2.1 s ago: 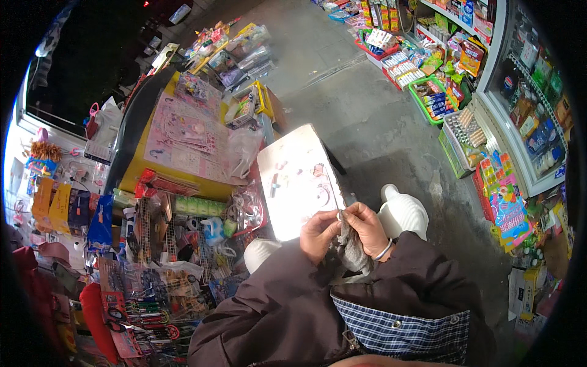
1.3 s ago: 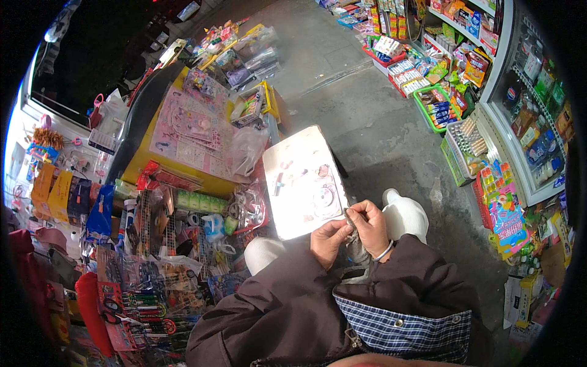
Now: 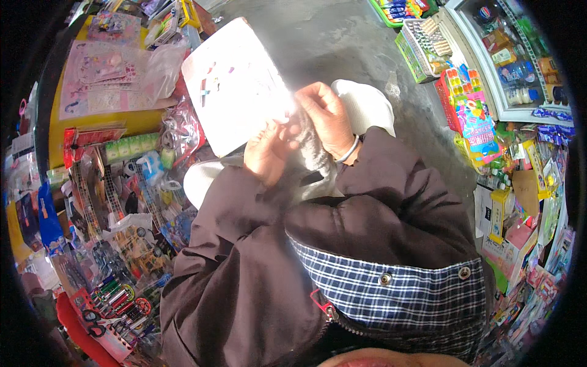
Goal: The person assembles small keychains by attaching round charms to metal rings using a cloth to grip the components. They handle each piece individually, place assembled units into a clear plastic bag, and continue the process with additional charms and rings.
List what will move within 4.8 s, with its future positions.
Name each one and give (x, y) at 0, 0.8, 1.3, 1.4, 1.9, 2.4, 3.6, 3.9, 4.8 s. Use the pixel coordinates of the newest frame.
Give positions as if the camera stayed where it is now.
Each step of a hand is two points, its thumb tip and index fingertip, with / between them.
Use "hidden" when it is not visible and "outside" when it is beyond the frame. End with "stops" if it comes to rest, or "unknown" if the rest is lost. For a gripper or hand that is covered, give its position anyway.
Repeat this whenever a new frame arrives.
left hand: (272, 123)/(285, 115) (286, 132)/(280, 116) (283, 117)/(289, 111) (283, 118)/(290, 112) (277, 119)/(287, 121) (295, 124)/(292, 121) (297, 127)/(293, 117) (296, 124)/(293, 117) (290, 119)/(299, 127)
right hand: (300, 97)/(300, 99) (287, 113)/(286, 113) (292, 112)/(289, 110) (292, 115)/(291, 111) (292, 119)/(291, 112) (297, 109)/(292, 114) (294, 113)/(288, 116) (298, 107)/(289, 110) (291, 114)/(288, 111)

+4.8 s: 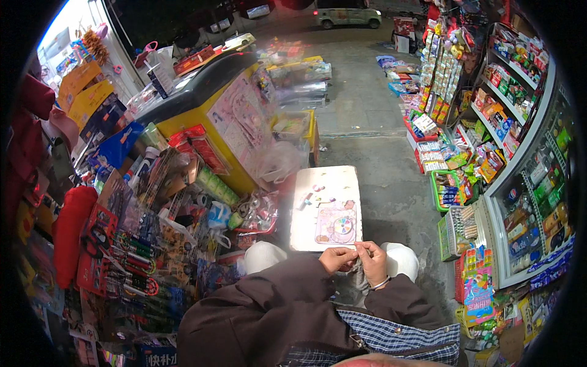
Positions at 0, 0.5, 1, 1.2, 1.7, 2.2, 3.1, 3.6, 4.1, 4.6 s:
grey cloth: (361, 275) (358, 280) (358, 276) (356, 278) (368, 270) (363, 254) (359, 238) stops
small gold-tinted charm: (355, 249) (355, 252) (348, 247) (342, 251) (311, 236) (310, 232) (308, 233) (315, 238) stops
left hand: (355, 250)/(356, 258) (354, 256)/(354, 253) (340, 247)/(345, 247) (337, 249)/(342, 250) (310, 235)/(313, 233) (306, 233)/(310, 231) (306, 231)/(308, 229) (311, 236)/(314, 235) (317, 236)/(315, 231) (315, 246)/(319, 237)
right hand: (358, 247)/(355, 244) (360, 246)/(357, 246) (357, 247)/(355, 244) (349, 253)/(348, 251) (353, 248)/(357, 234) (350, 247)/(350, 227) (350, 242)/(349, 231) (348, 241)/(348, 230) stops

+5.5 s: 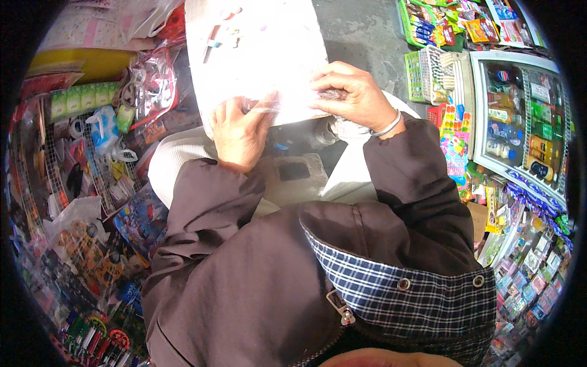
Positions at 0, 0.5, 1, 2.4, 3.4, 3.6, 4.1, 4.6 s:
grey cloth: (336, 96) (335, 97) (332, 99) (337, 97) (347, 167) (333, 170) (336, 171) (338, 165)
left hand: (270, 116)/(275, 95) (263, 120)/(265, 110) (255, 111)/(248, 100) (253, 99)/(249, 89) (157, 98)/(153, 89) (159, 101)/(154, 91) (162, 106)/(156, 103) (135, 83)/(136, 74)
right hand: (317, 103)/(315, 89) (319, 105)/(316, 90) (316, 104)/(313, 93) (321, 104)/(313, 76) (312, 157)/(309, 153) (307, 178)/(306, 171) (307, 178)/(303, 170) (300, 149)/(294, 149)

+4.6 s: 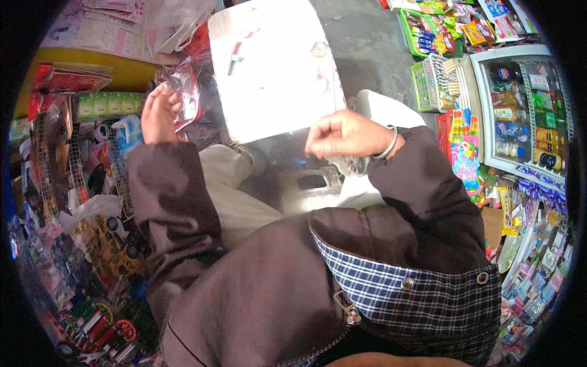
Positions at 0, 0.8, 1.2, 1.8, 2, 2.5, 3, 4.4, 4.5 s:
grey cloth: (349, 163) (341, 177) (340, 188) (332, 176) (327, 174) (328, 179) (330, 180) (325, 176) (325, 175)
small pale round charm: (169, 86) (304, 143) (309, 149) (311, 143) (311, 140) (306, 141) stops
left hand: (164, 92)/(165, 85) (310, 149)/(305, 137) (314, 153)/(311, 142) (312, 152)/(311, 139) (309, 149)/(306, 134) (305, 151)/(302, 136) (308, 152)/(305, 139) (306, 147)/(305, 132) (305, 147)/(304, 132)
right hand: (314, 149)/(309, 150) (333, 129)/(328, 123) (321, 144)/(317, 142) (334, 125)/(316, 134) (327, 126)/(314, 130) (314, 138)/(306, 142) (313, 137)/(309, 145) (320, 132)/(309, 134) (320, 133)/(310, 134)

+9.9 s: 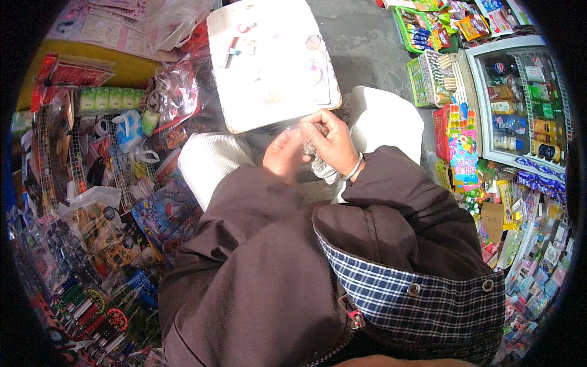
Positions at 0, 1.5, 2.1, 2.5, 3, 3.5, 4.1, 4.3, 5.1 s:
small pale round charm: (298, 126) (297, 132) (298, 129) (308, 132) (300, 127) (295, 126) (304, 140) (299, 130) (305, 143)
left hand: (298, 131)/(305, 134) (297, 137)/(288, 126) (294, 135)/(288, 123) (299, 138)/(300, 130) (297, 135)/(295, 127) (290, 129)/(289, 124) (302, 144)/(303, 133) (296, 136)/(297, 124) (304, 150)/(302, 145)
right hand: (305, 128)/(305, 126) (314, 119)/(311, 116) (312, 118)/(310, 116) (309, 119)/(309, 116) (305, 123)/(300, 129) (311, 121)/(307, 122) (307, 126)/(307, 126) (319, 116)/(311, 115) (310, 142)/(308, 136)

